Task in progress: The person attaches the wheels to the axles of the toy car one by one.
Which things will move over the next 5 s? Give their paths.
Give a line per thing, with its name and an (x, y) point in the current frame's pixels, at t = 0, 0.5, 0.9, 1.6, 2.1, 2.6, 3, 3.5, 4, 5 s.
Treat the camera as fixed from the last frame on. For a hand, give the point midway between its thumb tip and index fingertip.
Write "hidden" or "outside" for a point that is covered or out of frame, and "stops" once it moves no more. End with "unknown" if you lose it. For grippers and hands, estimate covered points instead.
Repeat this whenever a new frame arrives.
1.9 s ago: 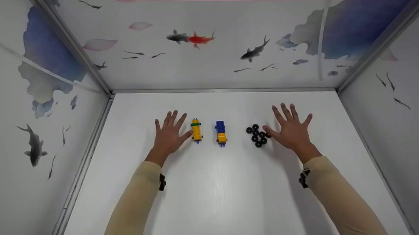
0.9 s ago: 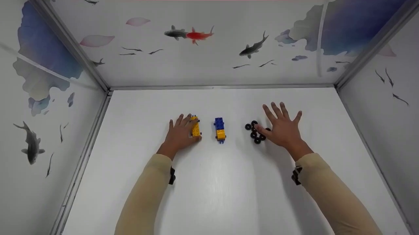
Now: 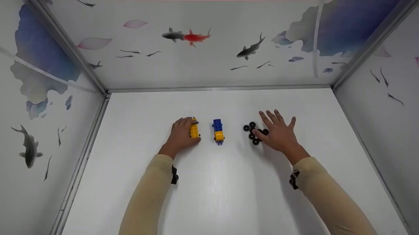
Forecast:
yellow toy car with green stripe: (194, 129) (192, 128) (194, 124) (197, 124) (199, 126) (203, 128) (204, 129) (204, 129) (207, 131) (213, 134)
black toy wheel: (255, 142) (255, 142) (255, 142) (255, 142) (255, 142) (255, 142) (256, 141) (255, 140) (251, 135) (231, 126)
left hand: (201, 130) (200, 127) (201, 123) (204, 124) (204, 123) (207, 125) (207, 126) (208, 127) (212, 128) (217, 130)

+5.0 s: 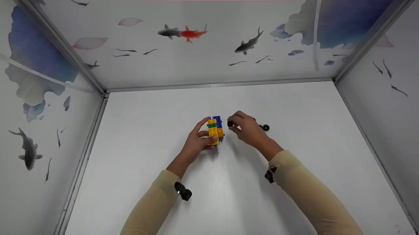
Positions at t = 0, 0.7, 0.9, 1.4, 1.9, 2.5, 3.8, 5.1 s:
black toy wheel: (230, 123) (224, 124) (224, 123) (223, 125) (223, 125) stops
right hand: (231, 126) (226, 127) (225, 127) (225, 128) (225, 128) (225, 128) (255, 130) (268, 132)

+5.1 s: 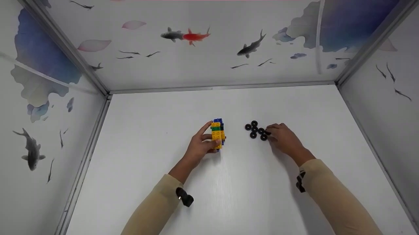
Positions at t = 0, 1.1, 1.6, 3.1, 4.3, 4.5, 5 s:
black toy wheel: (268, 132) (272, 132) (266, 130) (245, 134) (234, 140) (232, 140) (227, 142)
right hand: (270, 135) (273, 134) (267, 132) (245, 136) (235, 144) (233, 144) (228, 145)

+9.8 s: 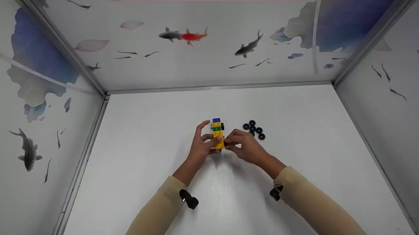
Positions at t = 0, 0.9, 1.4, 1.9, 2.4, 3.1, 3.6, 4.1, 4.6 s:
black toy wheel: (223, 127) (226, 127) hidden hidden hidden hidden (228, 139) (218, 145) (209, 145)
black toy wheel: (226, 144) (228, 145) (230, 145) (231, 145) (230, 146) (219, 146) (211, 138) (210, 133) (209, 127)
left hand: (218, 129) (223, 132) (225, 134) (227, 136) (226, 136) (218, 134) (214, 126) (213, 123) (217, 122)
right hand: (227, 146) (228, 120) (225, 121) (221, 122) (223, 123) (227, 123) (228, 131) (224, 139) (220, 145)

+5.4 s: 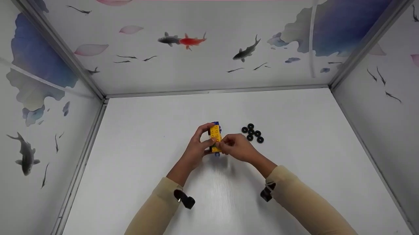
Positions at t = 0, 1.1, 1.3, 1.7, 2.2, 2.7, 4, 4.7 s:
black toy wheel: (260, 140) (260, 140) (260, 140) (260, 140) (260, 140) hidden (261, 138) (255, 133)
right hand: (222, 147) (222, 147) (221, 147) (221, 149) (222, 146) (245, 139) (263, 138) (255, 133)

